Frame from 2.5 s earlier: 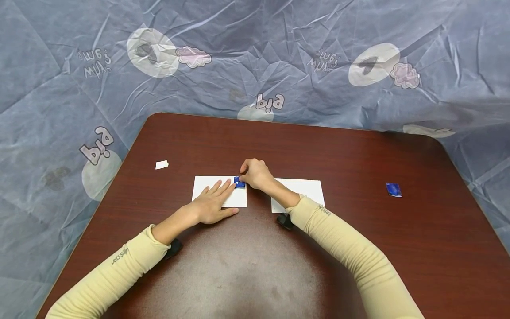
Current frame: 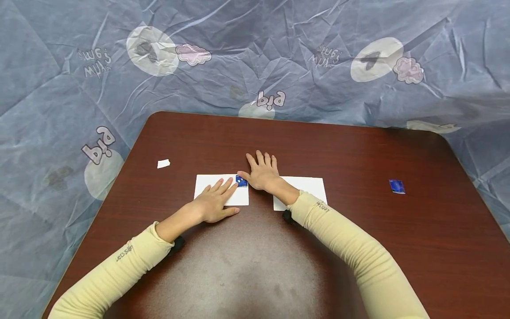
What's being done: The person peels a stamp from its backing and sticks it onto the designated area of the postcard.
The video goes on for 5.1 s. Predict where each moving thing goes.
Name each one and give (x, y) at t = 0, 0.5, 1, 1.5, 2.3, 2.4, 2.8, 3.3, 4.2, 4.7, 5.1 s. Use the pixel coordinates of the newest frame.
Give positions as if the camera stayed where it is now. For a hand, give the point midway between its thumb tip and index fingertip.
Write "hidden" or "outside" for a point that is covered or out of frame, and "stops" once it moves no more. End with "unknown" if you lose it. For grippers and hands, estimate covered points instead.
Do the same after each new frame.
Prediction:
blue stamp: (397, 186) (397, 186) (397, 186) (397, 186) (397, 186) (397, 186) (397, 186) (397, 186) (398, 187) (404, 184) (397, 161)

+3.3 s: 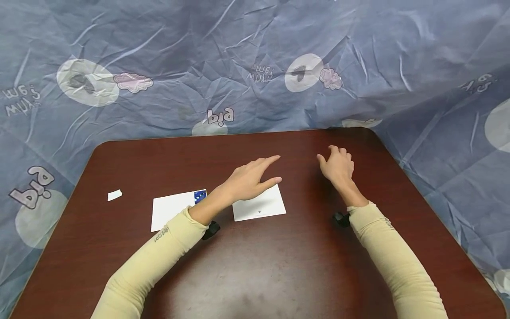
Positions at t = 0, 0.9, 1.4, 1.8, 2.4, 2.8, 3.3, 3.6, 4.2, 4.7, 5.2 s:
blue stamp: (340, 179) (341, 179) (345, 175) (334, 156) (263, 147) (229, 168) (227, 173) (225, 173) (227, 169) (229, 173) (227, 178)
left hand: (286, 168) (301, 188) (294, 189) (279, 177) (216, 153) (223, 164) (227, 172) (225, 172) (230, 169) stops
right hand: (331, 151) (349, 178) (353, 172) (344, 152) (270, 141) (235, 163) (232, 169) (227, 175) (233, 171) stops

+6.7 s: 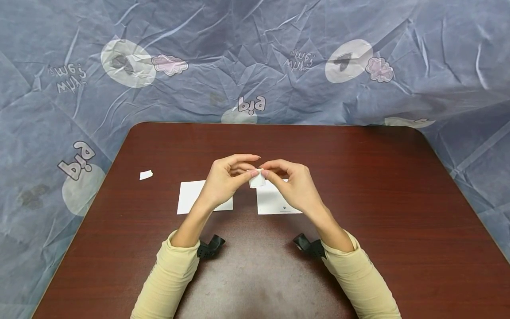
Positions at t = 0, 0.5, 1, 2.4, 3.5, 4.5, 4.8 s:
blue stamp: (257, 178) (260, 168) stops

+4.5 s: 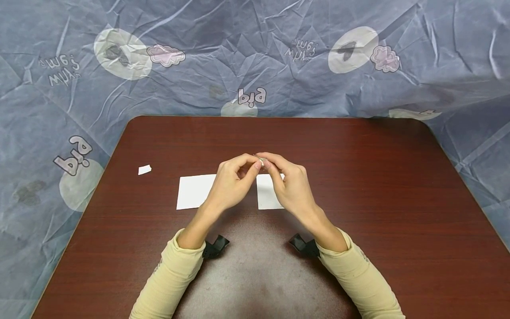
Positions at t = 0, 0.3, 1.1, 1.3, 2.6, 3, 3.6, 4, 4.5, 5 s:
blue stamp: (262, 162) (262, 162) (263, 163) (263, 163) (266, 162) (267, 163) (268, 163) (269, 163) (272, 160) (274, 158)
left hand: (267, 165) (267, 166) (268, 167) (268, 168) (269, 168) (269, 169) (269, 171) (269, 172) (265, 173) (259, 174)
right hand: (267, 159) (267, 158) (268, 158) (269, 157) (271, 157) (272, 156) (273, 155) (273, 154) (276, 152) (279, 150)

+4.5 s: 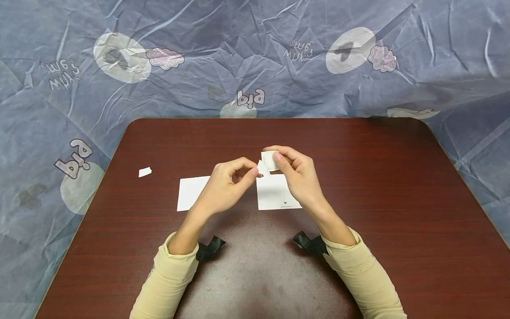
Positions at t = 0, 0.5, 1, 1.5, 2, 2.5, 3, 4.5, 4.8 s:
white stamp backing paper: (263, 169) (259, 169) (248, 165) (206, 144) (187, 148) (177, 161) (176, 171) stops
left hand: (264, 174) (258, 174) (249, 171) (211, 152) (192, 154) (182, 164) (175, 171) (241, 158) (264, 172)

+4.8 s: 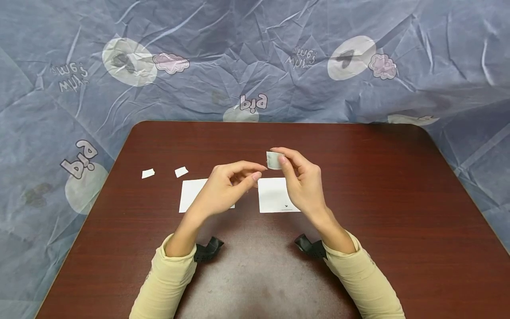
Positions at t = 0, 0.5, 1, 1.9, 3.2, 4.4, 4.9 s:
blue stamp: (274, 160) (263, 163) (258, 166) (261, 168) (277, 172) (304, 182) (303, 184)
left hand: (267, 174) (267, 172) (265, 167) (264, 171) (279, 164) unknown
right hand: (282, 153) (270, 162) (265, 166) (266, 166) (287, 174) (311, 184) (311, 181)

